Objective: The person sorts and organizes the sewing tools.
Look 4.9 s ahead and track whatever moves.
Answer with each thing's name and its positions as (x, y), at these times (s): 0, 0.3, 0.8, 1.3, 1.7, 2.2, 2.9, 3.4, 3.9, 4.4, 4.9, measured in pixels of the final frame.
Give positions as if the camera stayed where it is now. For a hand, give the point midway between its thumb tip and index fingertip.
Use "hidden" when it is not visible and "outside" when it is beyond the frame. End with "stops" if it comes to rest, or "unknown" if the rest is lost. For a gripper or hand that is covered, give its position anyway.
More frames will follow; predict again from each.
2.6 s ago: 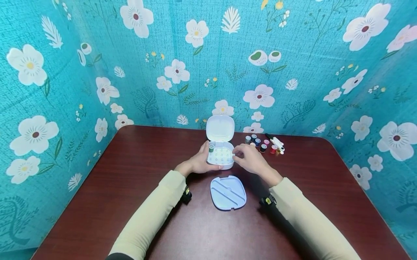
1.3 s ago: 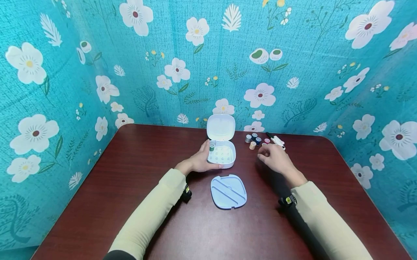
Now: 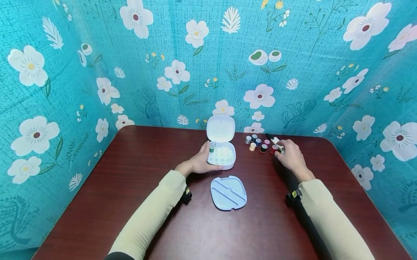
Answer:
red thread spool: (274, 149) (275, 149) (271, 151) (270, 152) (267, 153) (265, 154) (256, 155) (249, 154) (244, 153) (241, 153) (237, 151)
right hand: (281, 147) (279, 147) (275, 150) (272, 152) (271, 151) (268, 153) (260, 153) (254, 150) (248, 150) (244, 151) (241, 150)

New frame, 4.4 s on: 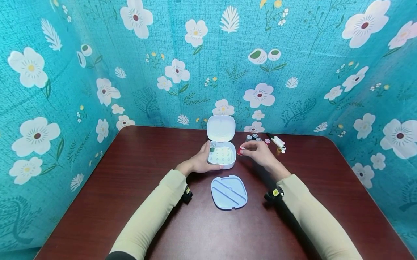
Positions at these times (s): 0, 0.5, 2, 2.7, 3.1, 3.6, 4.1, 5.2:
red thread spool: (240, 152) (237, 150) (223, 146) (220, 147) stops
right hand: (244, 150) (240, 149) (227, 145) (224, 146) (222, 146) (221, 147) (221, 147) (226, 150)

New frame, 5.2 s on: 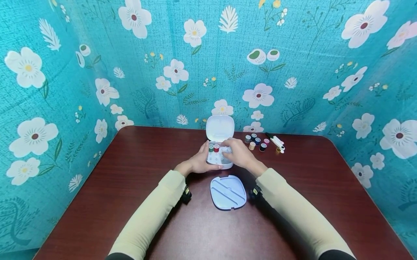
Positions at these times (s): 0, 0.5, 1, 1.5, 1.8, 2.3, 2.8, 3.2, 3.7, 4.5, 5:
peach thread spool: (252, 146) (252, 146) (252, 146) (252, 146) (252, 146) (252, 146) (252, 146) (252, 146) (250, 146) (244, 148) (240, 148)
right hand: (225, 150) (228, 150) (234, 152) (239, 152) (243, 152) (252, 153) (257, 150) (256, 148) (254, 145) (248, 146) (244, 147)

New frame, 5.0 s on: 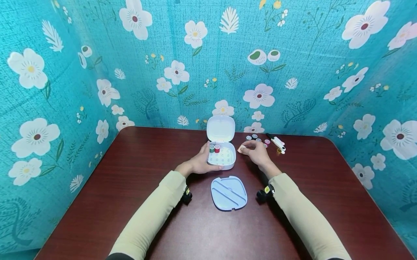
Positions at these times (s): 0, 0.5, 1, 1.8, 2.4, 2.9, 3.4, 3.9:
peach thread spool: (241, 149) (238, 147) (235, 145) (228, 145) (225, 146) stops
right hand: (245, 147) (243, 145) (238, 143) (231, 143) (227, 145) (225, 148) stops

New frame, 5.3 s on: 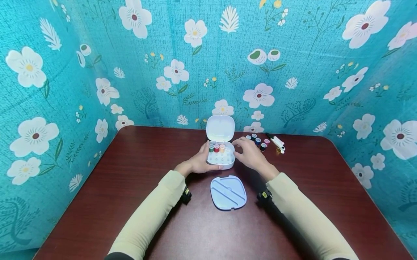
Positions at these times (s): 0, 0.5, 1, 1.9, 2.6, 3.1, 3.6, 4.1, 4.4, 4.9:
black thread spool: (263, 147) hidden hidden (263, 147) (260, 147) (254, 149) (248, 148) (243, 147) (240, 148) (236, 146)
right hand: (236, 149) (246, 150) (256, 149) (268, 146) (265, 145) (260, 146) (253, 145) (249, 144) (245, 144) (240, 145)

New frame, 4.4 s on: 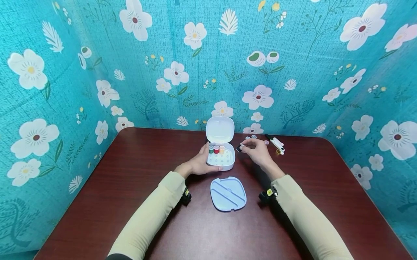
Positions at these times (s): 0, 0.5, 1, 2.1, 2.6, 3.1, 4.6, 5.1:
black thread spool: (240, 149) (236, 147) (232, 147) (229, 148) stops
right hand: (245, 146) (240, 146) (236, 146) (230, 149) (230, 149) (231, 149) (242, 152) (248, 152)

